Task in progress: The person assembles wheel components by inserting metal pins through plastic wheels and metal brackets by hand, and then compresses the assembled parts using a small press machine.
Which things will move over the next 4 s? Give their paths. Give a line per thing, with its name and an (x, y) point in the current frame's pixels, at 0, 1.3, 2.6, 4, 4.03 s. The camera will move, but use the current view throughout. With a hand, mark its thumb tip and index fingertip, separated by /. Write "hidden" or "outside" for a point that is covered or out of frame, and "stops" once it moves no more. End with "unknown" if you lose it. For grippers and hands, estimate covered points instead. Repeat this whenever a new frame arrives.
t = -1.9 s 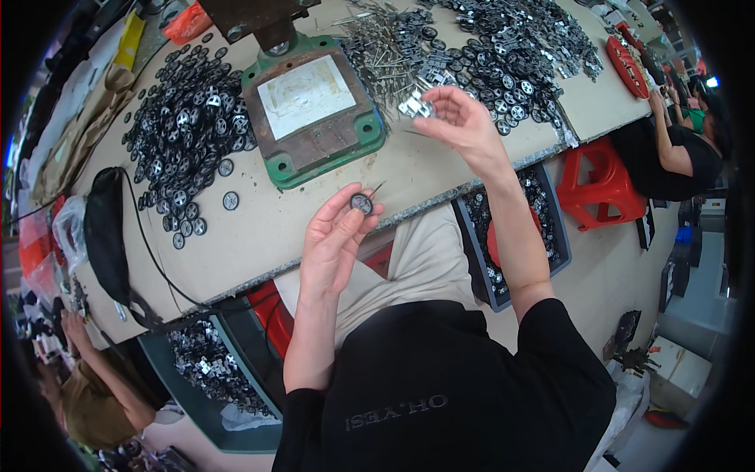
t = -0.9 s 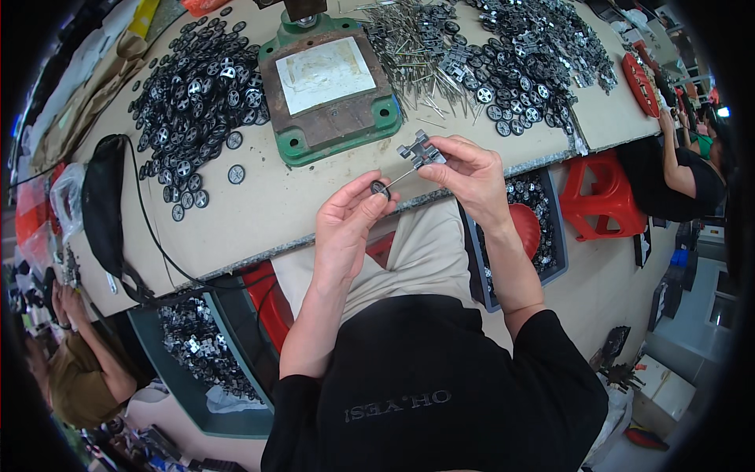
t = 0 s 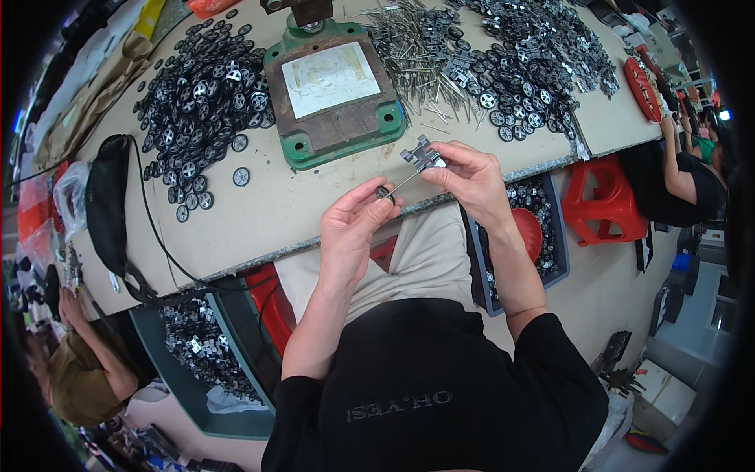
small metal bracket: (422, 156) (414, 173) (394, 183) (401, 192) (403, 196)
black plastic wheel: hidden hidden (508, 120) (427, 184) (426, 187)
right hand: (428, 174)/(425, 152) (412, 184)/(413, 159) (493, 117)/(500, 110) (419, 196)/(413, 185) (418, 199)/(414, 188)

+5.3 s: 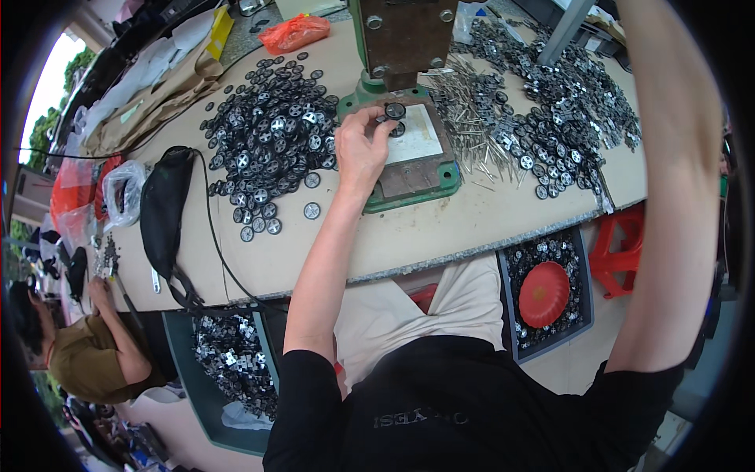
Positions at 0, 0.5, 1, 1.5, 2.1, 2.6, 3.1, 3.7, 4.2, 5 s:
small metal bracket: (390, 120) (394, 119) (196, 277) hidden hidden hidden hidden hidden hidden hidden
gray crate of wheels: (544, 291) (544, 291) (544, 291) (544, 291) (544, 291) (544, 291) (548, 285) (541, 270) (532, 275) (546, 285)
red plastic bowl: (544, 294) (544, 294) (544, 294) (544, 294) (544, 294) (544, 294) (542, 285) (534, 279) (540, 305) (551, 308)
left hand: (392, 124)/(384, 115) (392, 119)/(384, 110) (200, 304)/(195, 294) (273, 288)/(267, 250) (418, 221)/(443, 188) (388, 183)/(427, 150) (379, 178)/(421, 144) (387, 198)/(436, 170) (387, 222)/(424, 176) (403, 207)/(415, 176)

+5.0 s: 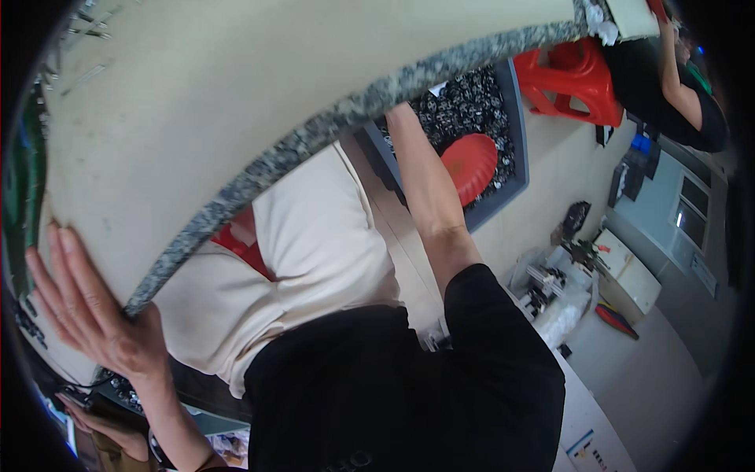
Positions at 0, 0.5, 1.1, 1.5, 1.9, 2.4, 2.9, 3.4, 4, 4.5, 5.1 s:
gray crate of wheels: (454, 139) (453, 146) (428, 118) (413, 120) (412, 119) (435, 118) (426, 119) (420, 115) (427, 116) (433, 122) (420, 114)
red plastic bowl: (467, 169) (464, 177) (449, 160) (433, 162) (435, 160) (445, 151) (443, 157) (440, 154) (447, 157) (446, 157) (435, 136)
left hand: (102, 264)/(61, 229) (106, 263)/(58, 229) (156, 298)/(94, 279) (214, 328)/(99, 288) (186, 328)/(109, 299) (280, 349)/(306, 365) (326, 41)/(316, 19) (287, 47)/(288, 29) (309, 51)/(296, 40) (304, 80)/(303, 89) (205, 155)/(196, 144)
right hand: (364, 58)/(368, 67) (381, 93)/(378, 104) (345, 37)/(346, 44) (335, 30)/(332, 34) (336, 27)/(336, 36) (489, 191)/(498, 199) (481, 198)/(469, 205) (479, 199)/(472, 204) (480, 202)/(471, 207) (484, 199)/(474, 206) (457, 187)/(456, 189)

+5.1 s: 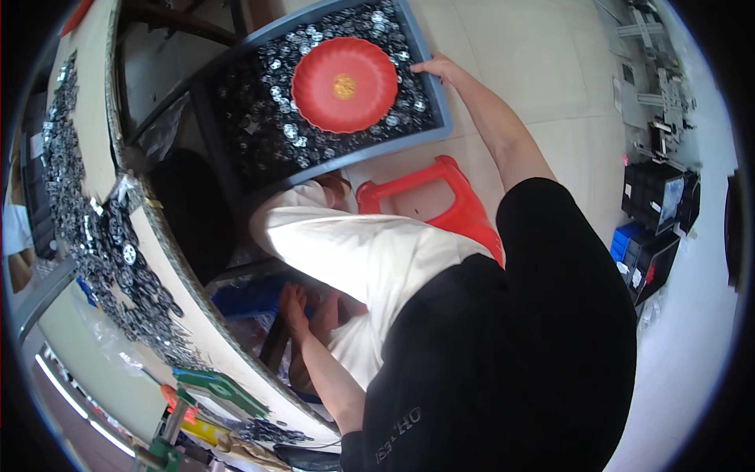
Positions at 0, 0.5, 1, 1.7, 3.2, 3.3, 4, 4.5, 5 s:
gray crate of wheels: (319, 100) (317, 102) (320, 91) (314, 89) (318, 122) stops
red plastic bowl: (344, 85) (342, 83) (348, 85) (341, 78) (344, 80) (344, 80) (343, 94) (337, 111) (337, 111)
left hand: (290, 286)/(288, 283) (329, 298)/(325, 294) (332, 297)/(328, 292) (339, 306)/(336, 303) (352, 297)/(348, 293) (355, 297)/(351, 293) (349, 284)/(342, 278) (342, 288)/(335, 283) (347, 282)/(341, 277)
right hand: (408, 69)/(422, 61) (420, 108)/(430, 108) (426, 109)/(436, 107) (424, 103)/(428, 101) (438, 191)/(446, 181) (444, 192)/(451, 184) (374, 135)/(384, 138) (120, 143)/(121, 107) (122, 121)/(142, 56)

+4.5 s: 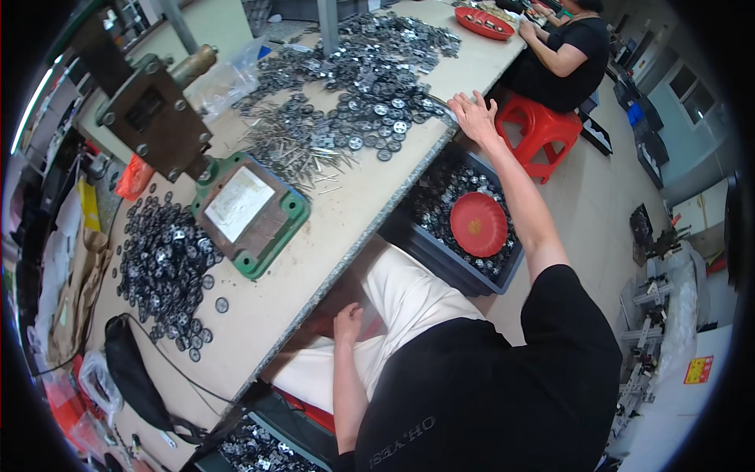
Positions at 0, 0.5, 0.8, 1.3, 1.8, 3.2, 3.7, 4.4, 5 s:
black plastic wheel: hidden hidden hidden hidden hidden (293, 297) (300, 285) (320, 278) (323, 275)
left hand: (360, 308)/(355, 302) (363, 311)/(358, 306) (368, 313)/(363, 307) (367, 311)/(363, 307) (382, 315)/(384, 301) (286, 299)/(282, 280) (296, 291)/(291, 271) (315, 282)/(312, 264) (321, 282)/(313, 264)
right hand: (452, 102)/(459, 95) (465, 102)/(489, 104) (453, 113)/(468, 123) (469, 108)/(471, 112) (470, 100)/(477, 87) (346, 166)/(347, 158) (314, 188)/(314, 182) (323, 251)/(317, 252) (331, 255)/(326, 251)

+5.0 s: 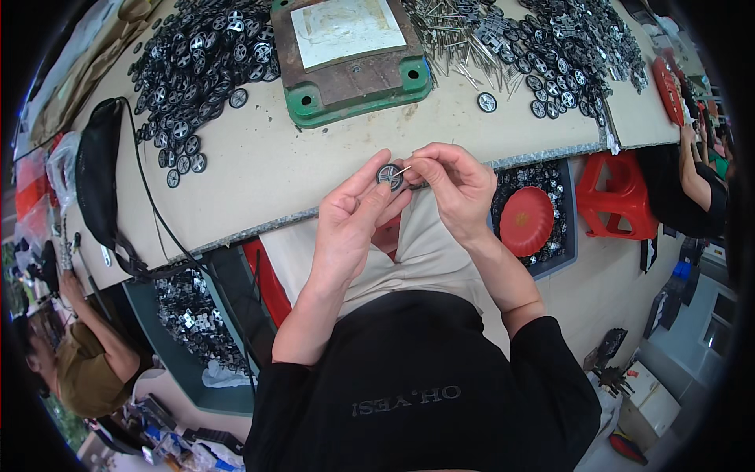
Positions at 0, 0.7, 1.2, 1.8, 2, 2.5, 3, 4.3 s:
thin metal axle pin: (401, 172) (414, 161) (414, 160) (415, 159) (415, 159) (417, 162) (416, 163) (422, 177)
small metal bracket: hidden hidden hidden (485, 56) (469, 116) (450, 145) (448, 147) (420, 172)
left hand: (384, 184)/(384, 154) (387, 173)/(394, 142) (379, 170)/(383, 139) (378, 170)/(383, 142) (387, 170)/(389, 141) (395, 176)/(391, 144) (396, 181)/(391, 148) (404, 187)/(400, 150)
right hand: (418, 164)/(416, 156) (428, 165)/(421, 147) (502, 90)/(504, 78) (490, 69)/(490, 55) (473, 130)/(468, 108) (455, 158)/(451, 136) (452, 161)/(447, 139) (445, 183)/(441, 162)

